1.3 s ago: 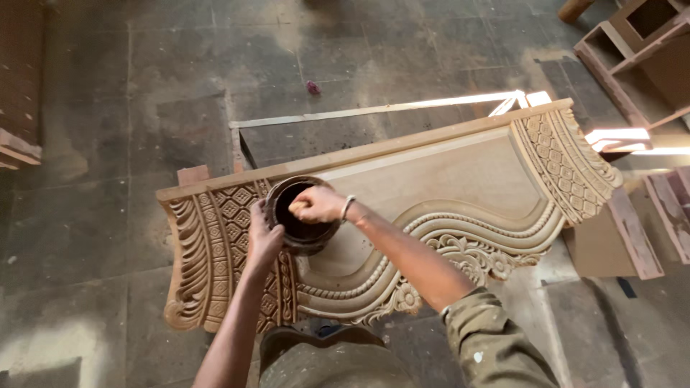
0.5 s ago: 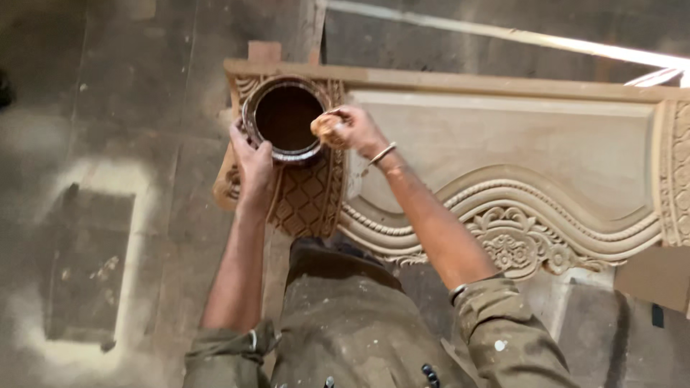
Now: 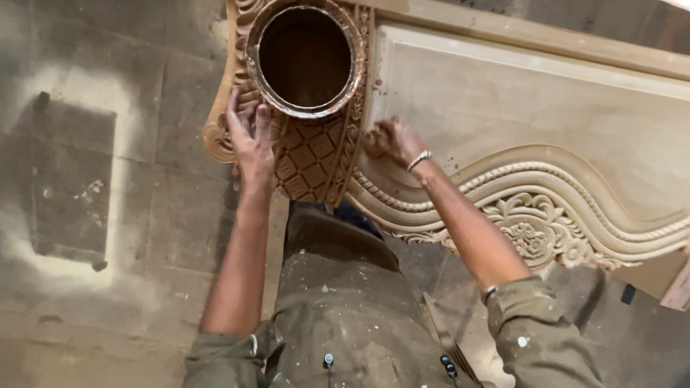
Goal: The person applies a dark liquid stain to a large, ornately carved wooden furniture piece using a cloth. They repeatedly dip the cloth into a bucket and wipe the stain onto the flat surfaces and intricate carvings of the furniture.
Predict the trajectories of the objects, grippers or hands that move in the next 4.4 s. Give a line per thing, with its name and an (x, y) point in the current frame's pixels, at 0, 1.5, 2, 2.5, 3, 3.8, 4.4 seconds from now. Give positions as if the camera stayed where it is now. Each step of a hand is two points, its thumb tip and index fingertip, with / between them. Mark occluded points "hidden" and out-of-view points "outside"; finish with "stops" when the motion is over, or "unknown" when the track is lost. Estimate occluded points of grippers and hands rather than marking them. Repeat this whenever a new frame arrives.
orange stained cloth: (375, 141) hidden (356, 35) (365, 34) (360, 27) (487, 51) (471, 56)
left hand: (262, 109)/(239, 91) (342, 160)/(341, 139) (346, 153)/(347, 131) (348, 151)/(348, 129) (345, 152)/(347, 131) (377, 144)/(386, 121) (440, 148)/(443, 119)

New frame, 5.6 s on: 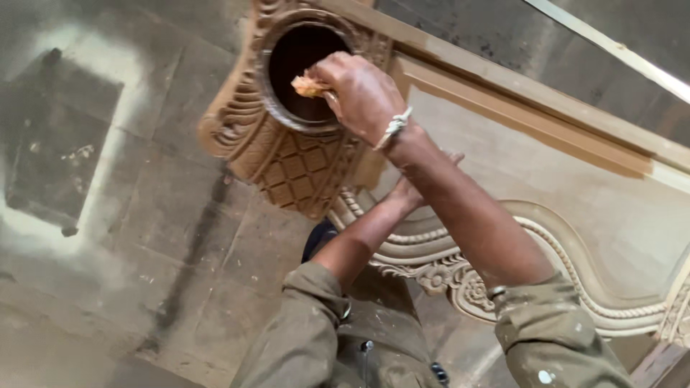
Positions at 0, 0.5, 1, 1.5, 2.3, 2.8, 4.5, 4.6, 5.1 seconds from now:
orange stained cloth: (312, 84) (312, 103) (324, 96) (555, 172) (588, 187) (626, 203) hidden (652, 305) (615, 325)
left hand: (456, 183)/(453, 157) (392, 204)/(392, 185) (384, 219)/(387, 204) (454, 214)/(467, 202) (546, 211)/(558, 189) (544, 213)/(557, 189) (552, 210)/(558, 193) stops
right hand: (333, 90)/(320, 72) (326, 97)/(306, 81) (339, 87)/(325, 71) (567, 188)/(567, 161) (596, 197)/(597, 187) (627, 221)/(627, 210) unknown

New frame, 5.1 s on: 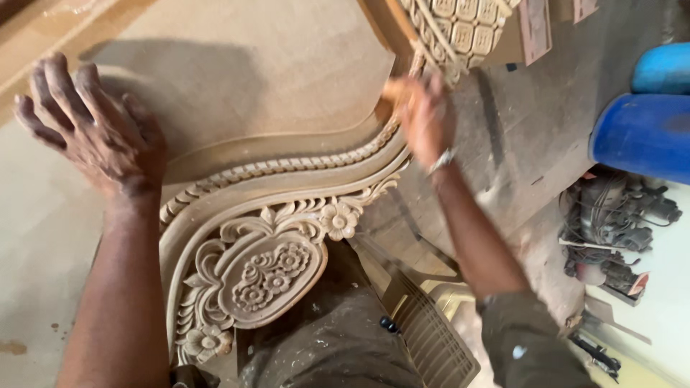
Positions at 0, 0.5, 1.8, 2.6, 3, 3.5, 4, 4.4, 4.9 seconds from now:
orange stained cloth: (398, 92) (392, 109) (350, 143) (263, 137) (213, 120) (380, 125) (92, 203) outside hidden
left hand: (122, 106)/(91, 74) (126, 105)/(93, 68) (123, 94)/(83, 58) (93, 112)/(59, 88) (25, 196)/outside (33, 200)/(1, 172) outside outside (24, 376)/outside
right hand: (401, 108)/(406, 81) (401, 118)/(400, 94) (359, 145)/(351, 145) (283, 142)/(270, 144) (234, 136)/(208, 134) (393, 142)/(377, 132) (138, 213)/(103, 211) outside outside

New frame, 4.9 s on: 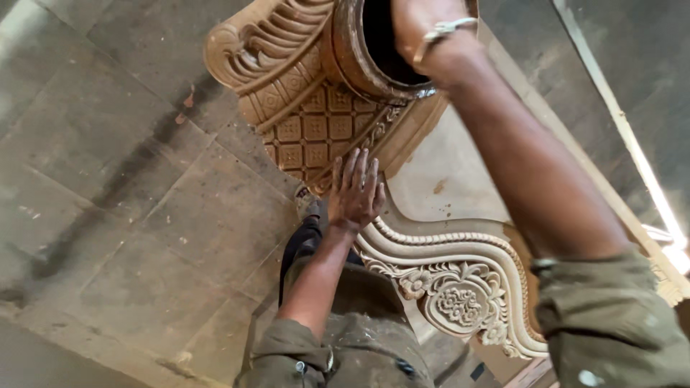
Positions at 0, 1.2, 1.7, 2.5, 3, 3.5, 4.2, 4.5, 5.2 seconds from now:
orange stained cloth: hidden (430, 145) (377, 168) (362, 139) (388, 185) (386, 193) (410, 196) (509, 257) (508, 270)
left hand: (379, 183)/(374, 158) (354, 156)/(352, 133) (338, 145)/(322, 124) (339, 146)/(336, 122) (342, 141)/(339, 117) (360, 155)/(366, 130) (375, 170)/(381, 150) (386, 175)/(392, 155) (388, 182)/(396, 161)
right hand: (383, 22)/(374, 8) (448, 148)/(424, 125) (381, 179)/(369, 169) (379, 145)/(368, 141) (393, 206)/(377, 193) (390, 216)/(375, 196) (419, 216)/(407, 202) (508, 273)/(508, 257) (508, 282)/(512, 266)

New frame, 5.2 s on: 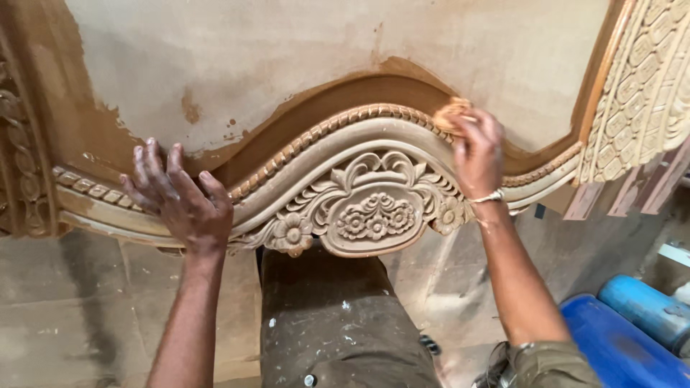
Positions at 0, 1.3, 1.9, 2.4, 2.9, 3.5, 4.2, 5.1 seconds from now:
orange stained cloth: (453, 116) hidden (286, 44) (560, 91) (493, 84) (113, 67) (535, 25) (549, 7)
left hand: (200, 171)/(179, 145) (21, 138)/outside (32, 130)/outside (184, 151)/(162, 119) (215, 152)/(184, 123) (140, 158)/(84, 140) (186, 141)/(147, 110) (175, 150)/(137, 114)

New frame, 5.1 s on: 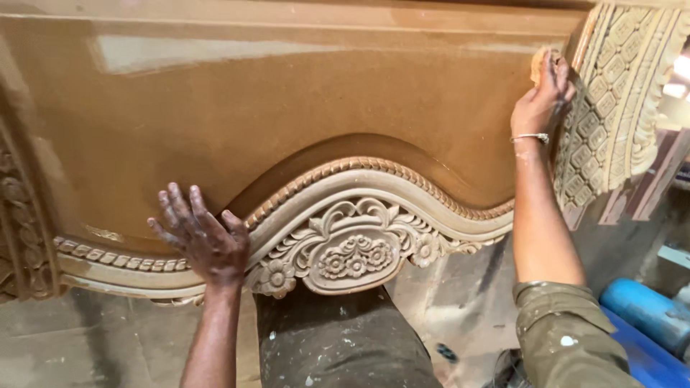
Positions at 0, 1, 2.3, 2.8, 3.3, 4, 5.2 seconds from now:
orange stained cloth: (543, 67) (535, 42) outside (272, 13) (156, 98) outside (189, 215)
left hand: (221, 210)/(192, 185) (220, 204)/(191, 179) (228, 211)/(196, 184) (218, 214)/(177, 190) (205, 226)/(176, 202) (157, 280)/(142, 263) (100, 293)/(75, 283)
right hand: (535, 91)/(543, 50) (527, 71)/(538, 29) (209, 16)/(175, 4) (301, 29)/(272, 14) unknown

